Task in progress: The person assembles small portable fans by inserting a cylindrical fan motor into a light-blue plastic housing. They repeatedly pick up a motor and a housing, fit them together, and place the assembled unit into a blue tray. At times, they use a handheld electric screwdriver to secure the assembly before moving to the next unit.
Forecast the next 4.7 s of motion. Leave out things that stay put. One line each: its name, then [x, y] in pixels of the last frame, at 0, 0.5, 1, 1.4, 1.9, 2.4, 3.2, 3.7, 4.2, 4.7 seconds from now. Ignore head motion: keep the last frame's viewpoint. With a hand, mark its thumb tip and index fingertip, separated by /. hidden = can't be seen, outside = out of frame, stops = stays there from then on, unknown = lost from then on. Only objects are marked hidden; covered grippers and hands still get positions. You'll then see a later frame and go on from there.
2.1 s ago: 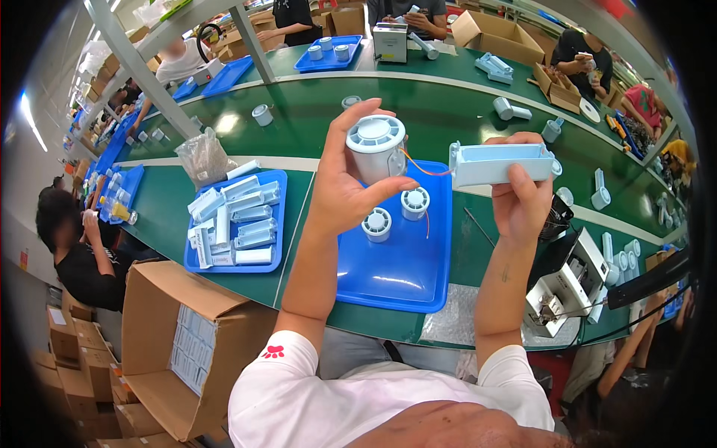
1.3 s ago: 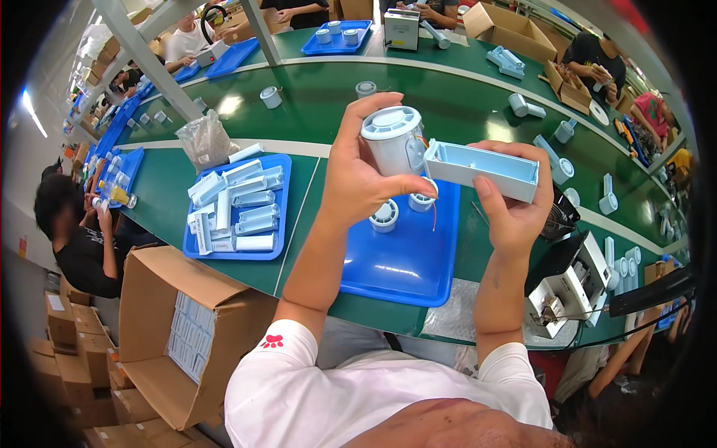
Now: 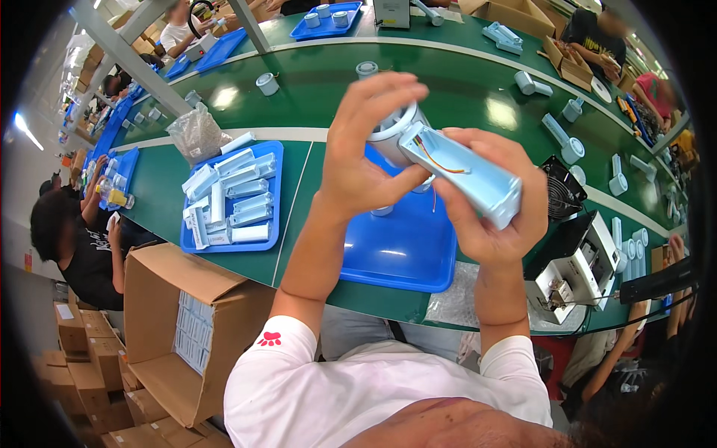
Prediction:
light-blue cylindrical fan motor: [397, 132] [373, 106] [394, 142] [375, 135] stops
light-blue fan handle housing: [463, 174] [397, 188] [402, 106] [382, 102] stops
light-blue cylindrical fan motor: [422, 185] [422, 185] [422, 185] [422, 185] [405, 169] [368, 212] [399, 119] [404, 138] [435, 178] [419, 152]
light-blue fan handle housing: [251, 213] [251, 213] [251, 213] [251, 213] [256, 219] [375, 155] [499, 106] [528, 118] [544, 126] [509, 145]
left hand: [425, 159]/[420, 89] [411, 140]/[364, 69] [278, 189]/[262, 166] [268, 212]/[258, 204] [265, 218]/[255, 210] [363, 135]/[347, 112] [433, 143]/[376, 89] [401, 124]/[408, 98] [441, 168]/[458, 137] [374, 115]/[443, 92]
right hand: [434, 181]/[465, 144] [398, 202]/[390, 200] [396, 103]/[401, 94] [404, 148]/[403, 109] [408, 189]/[398, 145] [376, 241]/[361, 186] [491, 110]/[478, 99] [552, 110]/[548, 86] [569, 128]/[565, 81] [502, 165]/[536, 85]

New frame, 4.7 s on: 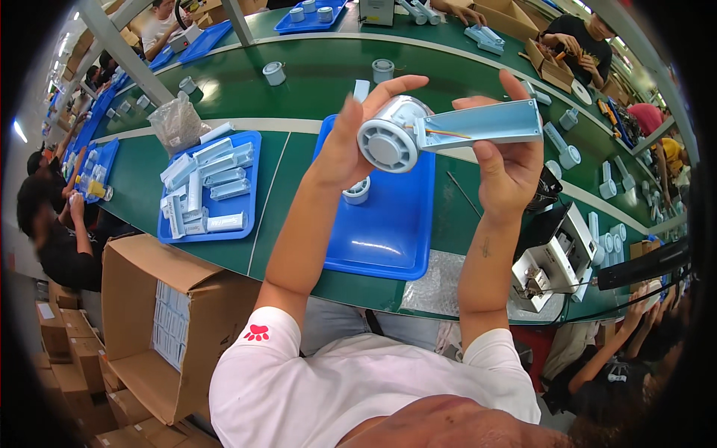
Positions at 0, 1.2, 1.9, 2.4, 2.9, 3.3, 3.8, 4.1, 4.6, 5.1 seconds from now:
light-blue cylindrical fan motor: [393, 134] [379, 163] [395, 134] [393, 131] [390, 139] [397, 148] [378, 132] stops
light-blue fan handle housing: [479, 124] [466, 161] [472, 130] [460, 139] [456, 152] [427, 103] [389, 102] stops
light-blue cylindrical fan motor: [356, 190] [356, 190] [356, 190] [356, 190] [356, 190] [356, 190] [356, 190] [343, 181] [261, 252] [256, 233]
light-blue fan handle housing: [230, 189] [230, 189] [230, 189] [230, 189] [230, 189] [230, 189] [230, 189] [230, 189] [230, 189] [298, 124]
left hand: [350, 96]/[418, 81] [370, 156]/[419, 141] [419, 190]/[418, 98] [423, 151]/[416, 90] [420, 148]/[419, 97] [376, 181]/[348, 115] [269, 219]/[260, 207] [320, 233]/[296, 202] [278, 252]/[259, 230] [269, 226]/[270, 207]
right hand: [473, 145]/[508, 73] [423, 184]/[454, 128] [427, 150]/[478, 111] [414, 155]/[475, 118] [403, 159]/[478, 125] [412, 119]/[426, 93] [388, 110]/[408, 85] [352, 195]/[340, 156] [243, 189]/[237, 179] [278, 146]/[291, 121]

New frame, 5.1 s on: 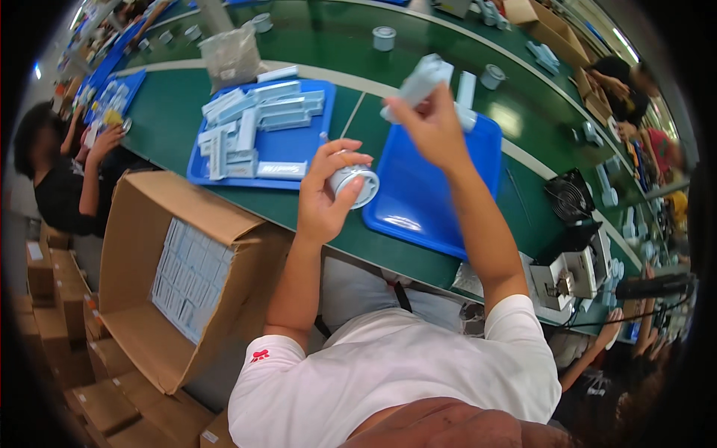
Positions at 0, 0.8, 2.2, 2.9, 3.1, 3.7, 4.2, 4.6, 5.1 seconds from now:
light-blue cylindrical fan motor: [353, 185] [517, 159] [541, 175] [495, 151] [483, 141] [481, 133] [479, 127] stops
light-blue fan handle housing: [417, 86] [624, 177] [586, 167] [519, 116] [499, 106] [491, 101] [479, 93] stops
light-blue cylindrical fan motor: [492, 76] [492, 76] [492, 76] [492, 76] [492, 76] [492, 76] [521, 91] [413, 95] [311, 242]
left hand: [363, 181]/[366, 161] [518, 196]/[534, 140] [536, 191]/[539, 113] [498, 184]/[481, 97] [480, 163]/[474, 109] [362, 177]/[363, 164] [370, 177]/[371, 168] [375, 174]/[363, 143] [323, 242]/[319, 218]
right hand: [391, 101]/[405, 80] [597, 180]/[616, 136] [541, 183]/[578, 149] [496, 138]/[511, 107] [489, 120]/[494, 102] [486, 110]/[492, 96] [512, 90]/[529, 84] [412, 115]/[412, 74] [292, 172]/[274, 147]

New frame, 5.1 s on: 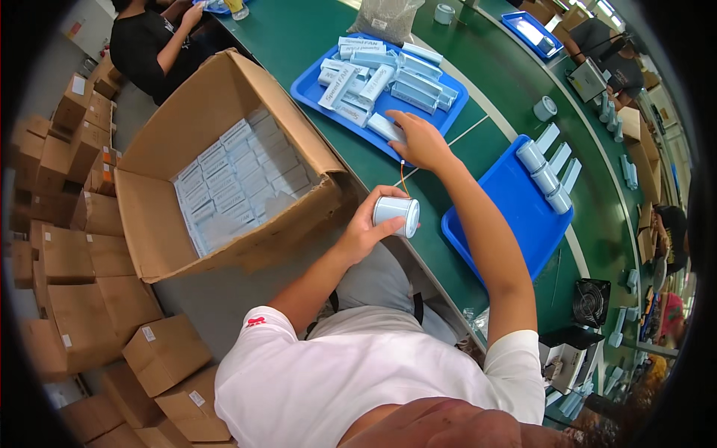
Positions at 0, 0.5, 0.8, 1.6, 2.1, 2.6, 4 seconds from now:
light-blue cylindrical fan motor: [395, 216] [568, 198] [621, 226] [618, 224] [617, 220] [609, 200] [570, 199]
light-blue fan handle housing: [387, 130] [636, 208] [651, 297] [645, 273] [639, 246] [628, 246] [606, 193]
left hand: [401, 222]/[405, 198] [561, 217]/[578, 185] [602, 234]/[629, 209] [601, 240]/[628, 206] [612, 234]/[618, 191] [599, 223]/[619, 174] [555, 232]/[576, 173]
right hand: [393, 143]/[389, 112] [627, 205]/[646, 183] [641, 302]/[663, 288] [632, 268]/[656, 259] [618, 232]/[640, 224] [611, 226]/[627, 225] [584, 196]/[594, 184]

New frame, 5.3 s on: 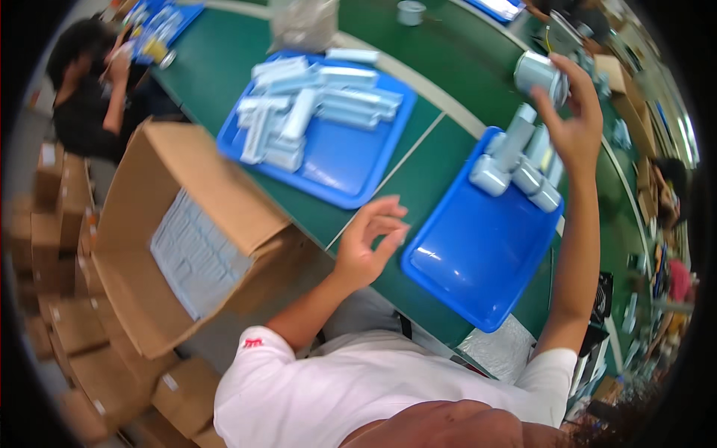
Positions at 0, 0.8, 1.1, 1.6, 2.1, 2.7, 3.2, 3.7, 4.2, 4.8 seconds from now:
light-blue cylindrical fan motor: [540, 78] [353, 246] [452, 166] [539, 161] [568, 209] [580, 240] [577, 224] [582, 243] [583, 241] [588, 251]
light-blue fan handle housing: [350, 101] [342, 80] [553, 165] [635, 241] [636, 246] [642, 239] [644, 281] [644, 315] [639, 317] [630, 305]
left hand: [400, 237]/[394, 200] [356, 254]/[351, 208] [487, 176]/[494, 123] [589, 185]/[599, 163] [592, 247]/[608, 226] [586, 281]/[603, 264] [591, 266]/[605, 247] [590, 285]/[605, 266] [588, 282]/[607, 266] [591, 291]/[631, 246]
right hand: [536, 92]/[553, 59] [336, 111]/[345, 87] [534, 185]/[557, 147] [633, 265]/[656, 230] [646, 262]/[657, 233] [647, 265]/[664, 232] [634, 280]/[665, 265] [633, 333]/[651, 294] [626, 326]/[646, 294] [615, 311]/[639, 287]

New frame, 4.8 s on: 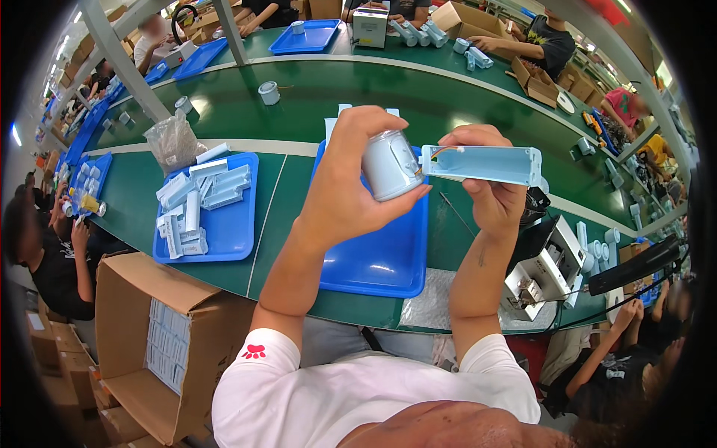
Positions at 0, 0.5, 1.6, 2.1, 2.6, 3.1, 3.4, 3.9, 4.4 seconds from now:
light-blue cylindrical fan motor: [391, 165] [393, 163] [388, 158] [392, 165] [391, 157] [382, 155] [378, 157] [373, 158] [372, 161]
light-blue fan handle housing: [482, 165] [462, 141] [453, 151] [452, 156] [451, 152] [433, 152] [428, 157] [422, 168] [414, 158]
left hand: [421, 190]/[403, 124] [408, 178]/[405, 119] [398, 180]/[404, 113] [401, 187]/[406, 118] [400, 182]/[410, 110] [412, 167]/[401, 108] [402, 163]/[394, 110] [402, 167]/[393, 116] [392, 182]/[390, 133]
right hand: [456, 182]/[460, 142] [424, 173]/[438, 130] [424, 175]/[429, 149] [423, 181]/[436, 145] [419, 177]/[434, 142] [399, 173]/[417, 148] [393, 178]/[411, 153] [388, 179]/[401, 153] [401, 184]/[409, 148]

